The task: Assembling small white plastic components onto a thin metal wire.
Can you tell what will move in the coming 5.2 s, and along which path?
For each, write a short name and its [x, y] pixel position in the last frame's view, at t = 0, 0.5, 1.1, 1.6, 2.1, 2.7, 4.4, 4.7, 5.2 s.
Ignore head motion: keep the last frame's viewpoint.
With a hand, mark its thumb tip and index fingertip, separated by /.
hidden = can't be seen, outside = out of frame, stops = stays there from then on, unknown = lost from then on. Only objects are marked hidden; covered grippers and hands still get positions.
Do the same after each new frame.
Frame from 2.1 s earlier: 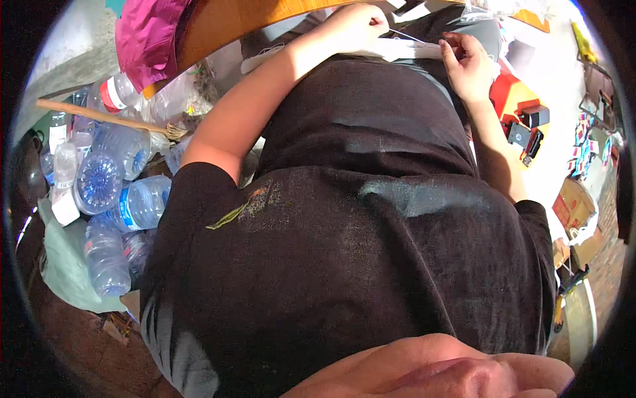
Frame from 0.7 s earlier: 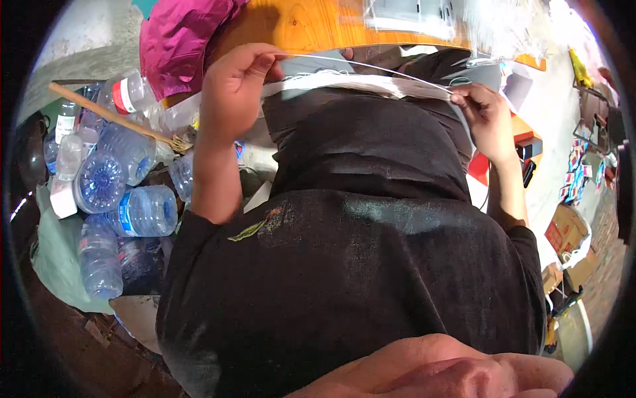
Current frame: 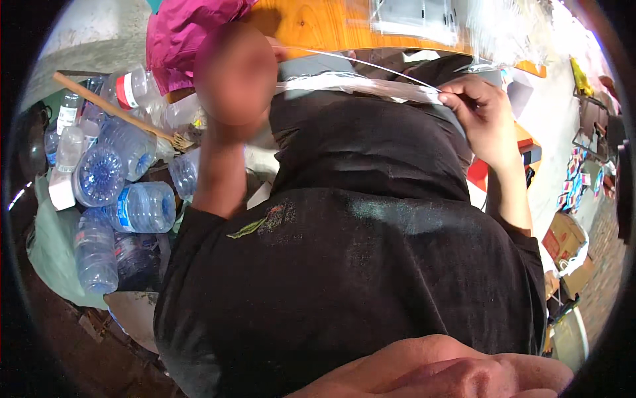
thin white cord: [363, 63] [405, 90] [388, 80] [364, 69] [409, 59] [425, 54] [411, 56] [398, 62] [388, 56]
left hand: [279, 55]/[285, 50] [391, 101]/[387, 92] [387, 86]/[389, 50] [315, 58]/[315, 43] [395, 57]/[391, 66] [336, 2]/[338, 19] [352, 52]/[348, 64] [384, 90]/[369, 97] [383, 71]/[373, 75]
right hand: [442, 97]/[446, 90] [415, 102]/[418, 96] [422, 95]/[420, 95] [430, 106]/[427, 108] [432, 65]/[417, 69] [459, 78]/[440, 78] [471, 80]/[451, 83] [415, 44]/[406, 44] [402, 56]/[394, 58]

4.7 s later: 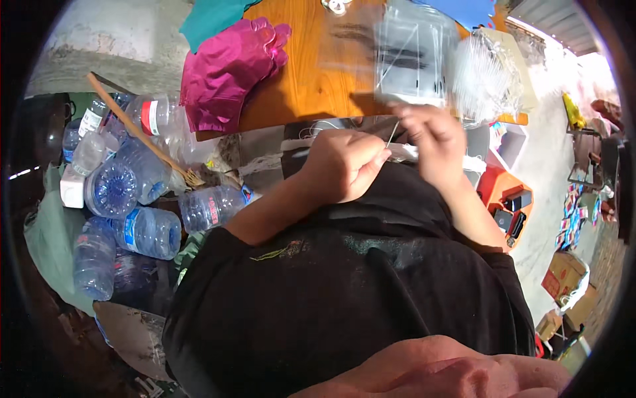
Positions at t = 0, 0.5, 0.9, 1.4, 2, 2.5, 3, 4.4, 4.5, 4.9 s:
thin white cord: [394, 132] [387, 127] [393, 142] [401, 147] [403, 128] [393, 147] [424, 137] [404, 150] [401, 156] [408, 126]
left hand: [382, 154]/[371, 159] [382, 139]/[374, 142] [387, 139]/[379, 139] [387, 134]/[377, 135] [396, 146]/[387, 144] [391, 134]/[383, 136] [394, 139]/[385, 139] [402, 149]/[392, 145] [399, 149]/[390, 146] [403, 154]/[394, 151]
right hand: [407, 118]/[400, 117] [397, 127]/[391, 128] [396, 139]/[388, 140] [411, 155]/[398, 162] [420, 122]/[408, 122] [397, 155]/[389, 161] [427, 143]/[412, 142] [403, 152]/[396, 153] [403, 161]/[395, 167] [422, 123]/[414, 120]

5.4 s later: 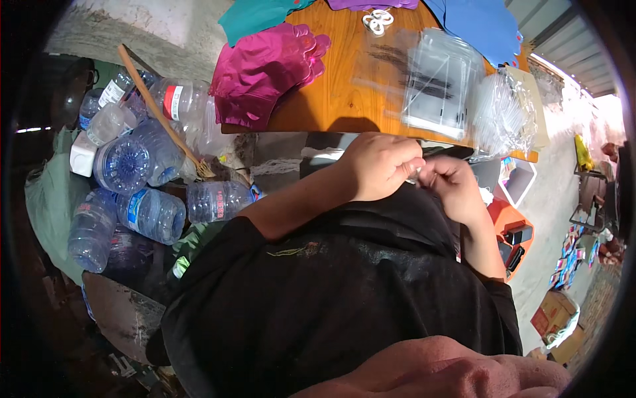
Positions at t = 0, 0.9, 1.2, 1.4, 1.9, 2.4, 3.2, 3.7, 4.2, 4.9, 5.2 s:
thin white cord: [418, 170] [424, 182] [427, 154] [469, 163] [452, 137] [415, 166] [418, 167] [413, 177] [422, 166] [433, 151] [438, 145]
left hand: [419, 164]/[412, 161] [418, 163]/[411, 161] [420, 167]/[413, 165] [422, 168]/[415, 163] [423, 167]/[415, 164] [417, 159]/[412, 157] [415, 155]/[411, 154] [417, 156]/[411, 156] [415, 152]/[409, 155] stops
right hand: [428, 165]/[419, 164] [424, 185]/[415, 190] [436, 158]/[429, 156] [480, 175]/[462, 174] [453, 144]/[443, 138] [418, 169]/[410, 171] [418, 162]/[411, 163] [419, 175]/[409, 176] [432, 170]/[420, 167] [415, 177]/[404, 178] [445, 151]/[432, 141]

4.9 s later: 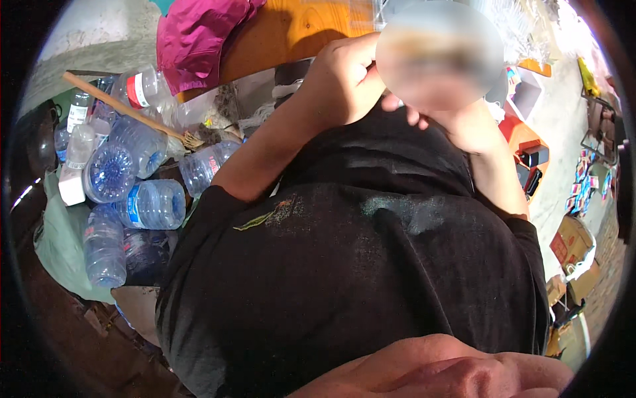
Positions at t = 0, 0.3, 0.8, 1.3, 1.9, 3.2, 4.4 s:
thin white cord: [423, 56] [428, 47] [407, 94] [401, 65] [422, 66] [408, 77] hidden
left hand: [401, 63]/[393, 65] [400, 57]/[401, 62] [387, 60]/[390, 60] [392, 68]/[390, 65] [374, 41]/[375, 18] [403, 81]/[399, 77] outside
right hand: [406, 94]/[391, 97] [440, 54]/[418, 42] [408, 92]/[395, 96] [406, 70]/[404, 67] [439, 63]/[420, 70] [416, 63]/[412, 80] [470, 83]/[473, 79]

